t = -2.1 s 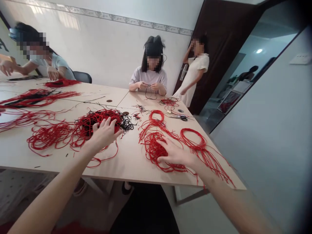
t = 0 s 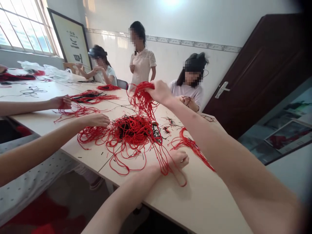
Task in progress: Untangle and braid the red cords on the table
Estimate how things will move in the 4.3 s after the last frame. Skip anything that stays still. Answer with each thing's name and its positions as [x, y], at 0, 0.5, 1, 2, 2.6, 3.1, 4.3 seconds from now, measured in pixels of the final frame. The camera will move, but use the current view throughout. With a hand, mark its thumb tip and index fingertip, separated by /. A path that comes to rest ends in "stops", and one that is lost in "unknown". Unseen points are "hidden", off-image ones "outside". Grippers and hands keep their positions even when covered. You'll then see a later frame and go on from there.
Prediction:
loose bunch of red cords: [144, 99] [134, 107] [135, 90] [184, 140] [192, 157] [199, 160] [184, 149]
left hand: [109, 106]/[112, 115] [110, 111]/[114, 117] [174, 149]/[177, 148] [171, 133]/[179, 134] [172, 139]/[172, 135] [169, 136]/[169, 134] [165, 127]/[165, 128]
right hand: [145, 92]/[146, 95] [137, 97]/[137, 98] [133, 62]/[133, 69] [204, 139]/[198, 139] [222, 174]/[218, 181] [251, 187]/[239, 185] [192, 153]/[191, 159]

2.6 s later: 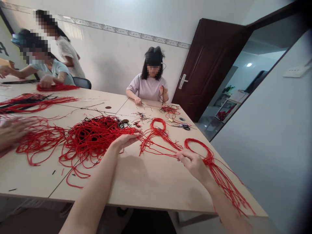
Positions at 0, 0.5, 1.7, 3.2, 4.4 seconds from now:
loose bunch of red cords: [157, 146] [162, 147] [149, 141] [150, 143] [167, 133]
left hand: [138, 135]/[138, 130] [135, 132]/[134, 130] [130, 124]/[130, 125] [136, 129]/[134, 130] [118, 122]/[117, 126]
right hand: [179, 153]/[177, 160] [197, 157]/[191, 158] [155, 143]/[154, 148] [152, 133]/[153, 139] [215, 132]/[202, 135]

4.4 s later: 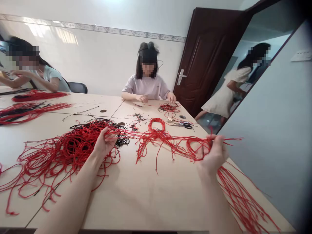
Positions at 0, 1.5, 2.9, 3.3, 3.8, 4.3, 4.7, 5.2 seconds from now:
loose bunch of red cords: [163, 138] [146, 166] [172, 177] [172, 176] [173, 174] [173, 176] [171, 169] [166, 169]
left hand: [109, 128]/[107, 133] [104, 128]/[103, 127] [101, 135]/[90, 144] [121, 145]/[106, 148] [87, 119]/[83, 121] [172, 159]/[170, 158] [150, 140]/[142, 148] [144, 146]/[143, 150]
right hand: [221, 134]/[206, 138] [139, 152]/[140, 156] [169, 150]/[167, 153] [166, 153]/[163, 156] [165, 152]/[163, 154] [172, 144]/[166, 141] [190, 136]/[188, 133] [216, 138]/[211, 137]

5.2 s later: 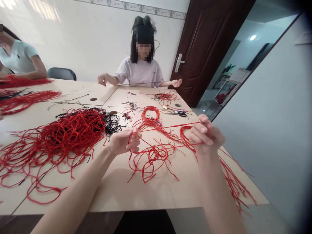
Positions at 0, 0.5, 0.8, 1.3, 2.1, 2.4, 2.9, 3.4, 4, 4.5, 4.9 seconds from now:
loose bunch of red cords: [154, 156] [146, 161] [159, 148] [174, 141] [168, 151] [164, 148] [173, 147] [163, 150] [158, 151] [155, 156] [158, 154]
left hand: [132, 133]/[131, 137] [136, 130]/[135, 131] [137, 125]/[137, 126] [142, 131]/[138, 136] [160, 147]/[161, 145] [152, 141]/[146, 146] [136, 129]/[128, 134] [155, 143]/[154, 144] [142, 130]/[138, 136] [143, 129]/[144, 132] [151, 136]/[156, 129]
right hand: [207, 123]/[202, 122] [148, 154]/[152, 157] [169, 134]/[169, 144] [197, 114]/[188, 126] [172, 121]/[164, 128] [178, 118]/[172, 124] [217, 110]/[202, 117] [162, 125]/[159, 132] [178, 117]/[178, 125] [148, 141]/[149, 143] [171, 122]/[171, 127]

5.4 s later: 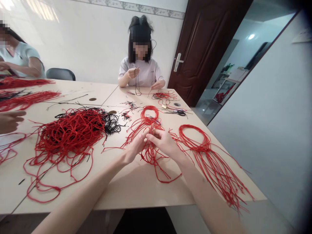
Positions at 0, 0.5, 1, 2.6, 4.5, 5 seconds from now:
loose bunch of red cords: [154, 153] [161, 145] [184, 142] [182, 151] [176, 153] [172, 149]
left hand: [144, 133]/[155, 127] [142, 133]/[142, 128] [122, 123]/[121, 121] [144, 162]/[143, 152] [113, 123]/[100, 121] [161, 145]/[164, 146]
right hand: [147, 135]/[148, 139] [178, 116]/[178, 127] [230, 113]/[236, 122] [216, 112]/[217, 120] [181, 119]/[176, 127] [175, 114]/[169, 119]

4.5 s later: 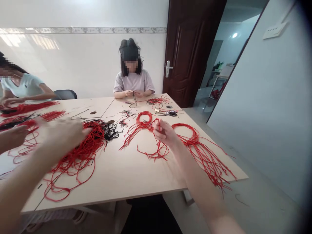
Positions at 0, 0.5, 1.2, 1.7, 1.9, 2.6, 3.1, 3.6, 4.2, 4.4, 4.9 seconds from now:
loose bunch of red cords: [158, 144] [159, 143] [153, 147] [154, 148] [154, 150] [153, 155] [154, 151] [154, 150] [148, 148] stops
single knotted red cord: hidden [141, 157] [134, 140] [139, 147] [139, 148] [137, 145] [137, 145] [142, 145] [142, 140] [141, 140] [139, 139]
left hand: [108, 128]/[99, 128] [143, 138]/[146, 140] [131, 132]/[134, 126] [139, 134]/[137, 133] [140, 136]/[137, 137] [124, 121]/[125, 122] [134, 126]/[138, 133] [147, 134]/[149, 142] [142, 131]/[144, 132] [142, 131]/[144, 134] [141, 134]/[140, 138]
right hand: [159, 118]/[157, 125] [156, 115]/[154, 119] [144, 130]/[140, 133] [139, 136]/[145, 139] [139, 137]/[146, 140] [139, 151]/[148, 150] [146, 127]/[147, 133] [144, 129]/[146, 132] [144, 127]/[144, 127] [143, 128]/[144, 129] [146, 126]/[148, 128]

